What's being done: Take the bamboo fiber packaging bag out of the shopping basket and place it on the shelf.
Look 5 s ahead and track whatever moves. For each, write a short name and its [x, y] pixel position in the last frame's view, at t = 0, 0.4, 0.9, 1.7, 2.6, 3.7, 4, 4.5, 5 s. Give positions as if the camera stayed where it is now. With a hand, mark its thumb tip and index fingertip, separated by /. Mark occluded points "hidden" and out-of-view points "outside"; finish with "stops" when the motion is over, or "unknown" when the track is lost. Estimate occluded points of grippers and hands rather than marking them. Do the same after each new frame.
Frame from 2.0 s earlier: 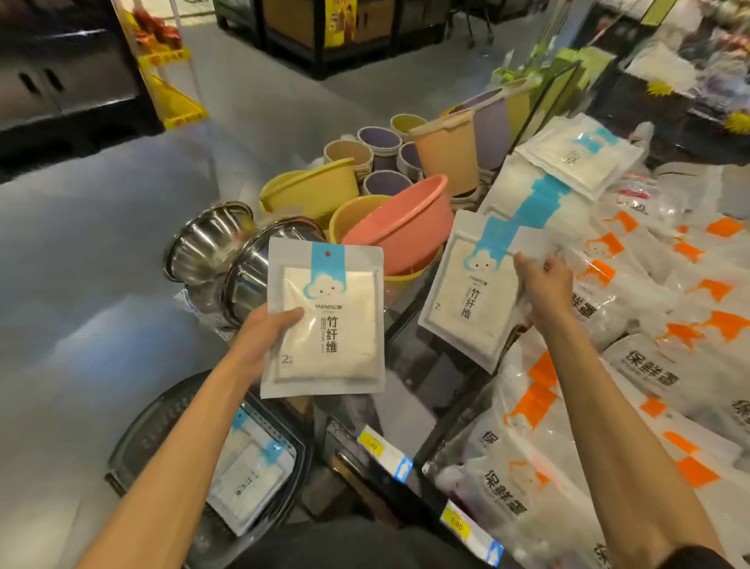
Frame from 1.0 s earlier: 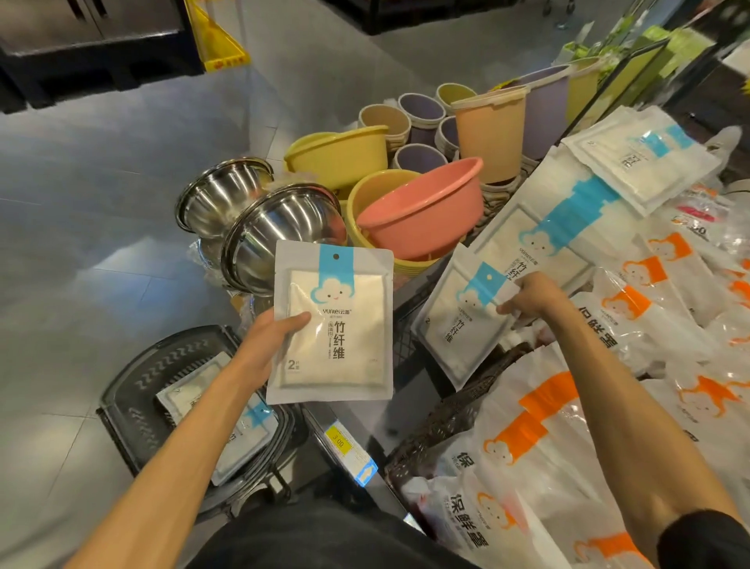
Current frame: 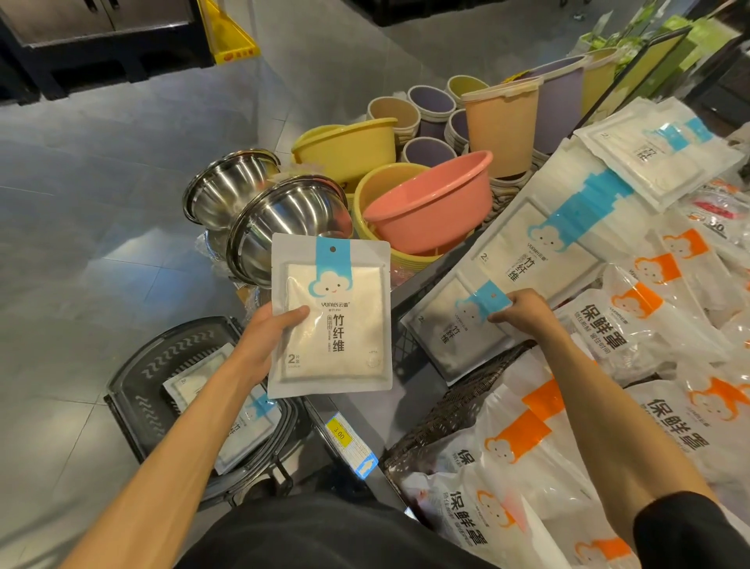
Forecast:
white and blue bamboo fiber bag: [332, 316] [334, 313] [335, 315] [336, 322] [415, 357] [461, 315] [463, 318] [465, 314] [469, 313]
left hand: [307, 310]/[311, 299] [307, 309]/[310, 298] [308, 313]/[311, 300] [309, 317]/[313, 305] [376, 351]/[385, 341] [341, 346]/[337, 322] stops
right hand: [489, 320]/[499, 315] [487, 316]/[501, 312] [486, 313]/[498, 310] [489, 306]/[508, 294] [439, 346]/[467, 295] [463, 302]/[481, 291] [463, 308]/[478, 300] [469, 308]/[480, 303] [487, 309]/[491, 304]

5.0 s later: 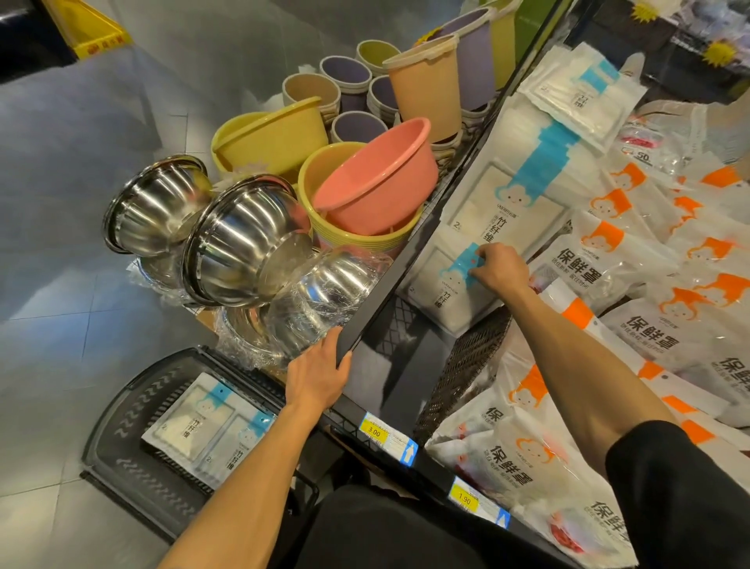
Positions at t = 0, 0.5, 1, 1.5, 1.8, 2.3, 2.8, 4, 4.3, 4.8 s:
left hand: [348, 349]/[335, 326] [352, 356]/[338, 330] [347, 342]/[340, 315] [318, 392]/[322, 348] [231, 453]/[238, 400] [107, 457]/[117, 416] [97, 418]/[108, 389] [194, 415]/[183, 393] [193, 418]/[176, 393] [186, 411]/[187, 404]
right hand: [475, 275]/[478, 269] [483, 276]/[492, 255] [438, 354]/[455, 327] [421, 429]/[444, 394] [332, 501]/[361, 462] [213, 517]/[245, 475] [185, 481]/[219, 451] [246, 451]/[273, 449] [245, 450]/[274, 450] [246, 446]/[256, 446]

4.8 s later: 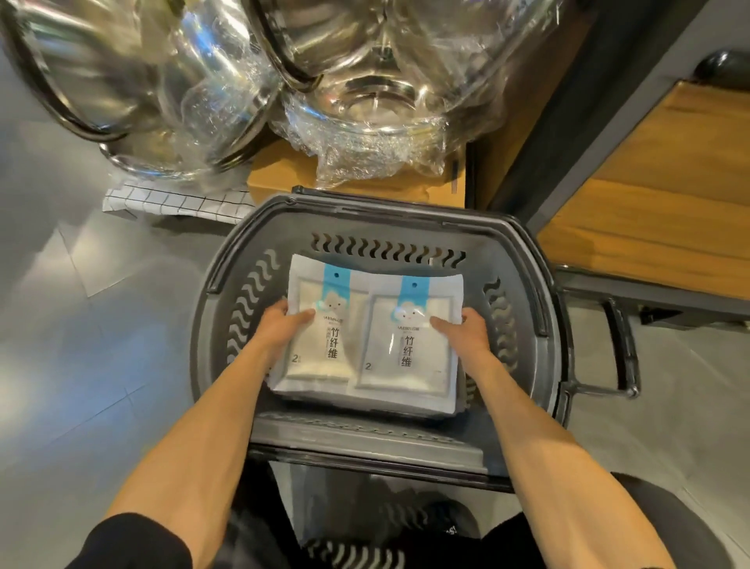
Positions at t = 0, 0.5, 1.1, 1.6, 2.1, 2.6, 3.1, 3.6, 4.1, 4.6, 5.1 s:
white and blue bamboo fiber bag: [410, 343] [543, 290] hidden hidden hidden hidden hidden hidden hidden outside outside
white and blue bamboo fiber bag: [325, 332] [210, 292] hidden hidden hidden hidden hidden hidden hidden hidden hidden
left hand: [314, 314]/[308, 308] [156, 281]/[193, 261] unknown
right hand: [432, 321]/[445, 316] [598, 198]/[584, 199] unknown

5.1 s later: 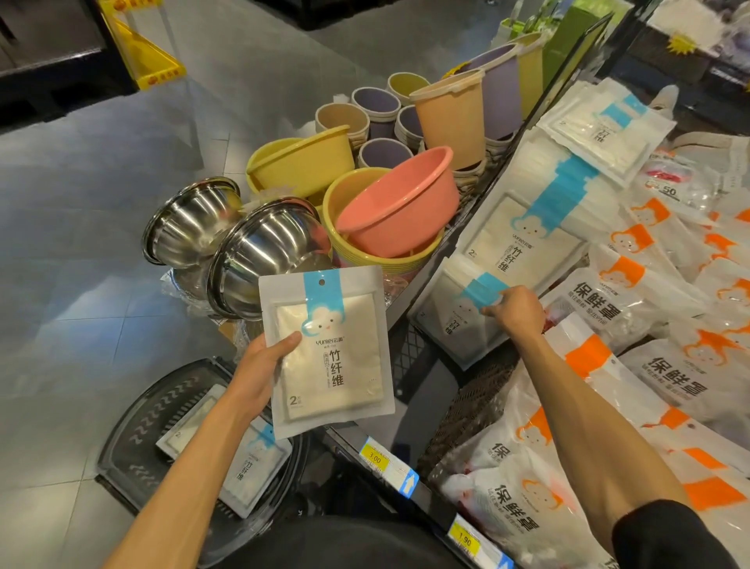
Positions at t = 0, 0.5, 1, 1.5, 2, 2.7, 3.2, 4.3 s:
white and blue bamboo fiber bag: [328, 350] [341, 346] [347, 351] [386, 362] [446, 368] [457, 328] [461, 318] [460, 315]
left hand: [300, 337]/[302, 324] [314, 332]/[316, 321] [319, 335]/[324, 322] [370, 346]/[374, 340] [422, 358]/[425, 356] [370, 357]/[361, 321] [366, 362]/[358, 329] [364, 361]/[356, 328]
right hand: [479, 311]/[494, 313] [479, 314]/[494, 311] [492, 309]/[504, 296] [471, 336]/[487, 295] [475, 365]/[492, 345] [477, 315]/[501, 311] [471, 309]/[495, 311] [475, 310]/[488, 313]

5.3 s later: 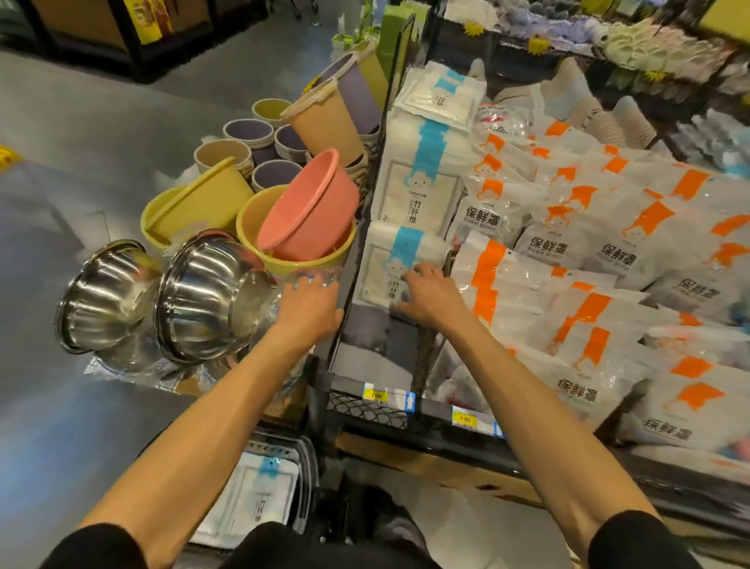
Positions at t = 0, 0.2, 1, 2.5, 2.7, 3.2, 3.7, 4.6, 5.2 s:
white and blue bamboo fiber bag: [262, 496] [262, 496] [262, 496] [262, 496] [262, 496] [262, 499] [260, 500] outside outside
white and blue bamboo fiber bag: [225, 502] [225, 502] [225, 502] [225, 502] [225, 502] [205, 491] [201, 494] [95, 545] outside
left hand: [339, 309]/[330, 284] [341, 316]/[335, 284] [242, 479]/[242, 423] [166, 483]/[163, 461] [188, 478]/[184, 463] [194, 481]/[180, 469] [194, 481]/[182, 470] [80, 506]/[91, 513] outside
right hand: [396, 304]/[406, 278] [396, 320]/[407, 289] [336, 506]/[357, 449] [242, 503]/[259, 481] [260, 496]/[274, 478] [265, 499]/[283, 483] [261, 504]/[292, 489] [221, 556]/[228, 550] outside

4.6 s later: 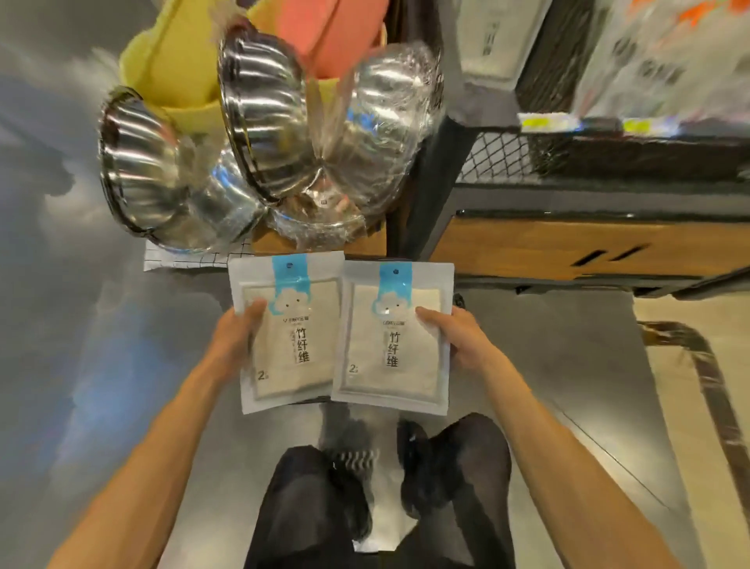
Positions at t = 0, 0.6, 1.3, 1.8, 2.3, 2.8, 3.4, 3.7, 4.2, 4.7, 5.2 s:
white and blue bamboo fiber bag: [394, 337] [669, 309] [727, 204] [658, 61] outside outside [507, 4] [506, 1] outside [509, 3] outside
white and blue bamboo fiber bag: [291, 332] [493, 311] [541, 220] [508, 102] [453, 77] [448, 47] [450, 12] [452, 2] [456, 12] outside outside
left hand: [262, 300]/[274, 307] [437, 266]/[439, 272] [487, 182]/[483, 186] [461, 71]/[459, 84] [395, 61]/[400, 68] [387, 34]/[387, 48] [390, 0]/[390, 12] outside/[394, 1] outside/[399, 9] outside outside
right hand: [417, 311]/[418, 309] [727, 242]/[709, 241] outside outside outside outside outside outside outside outside outside

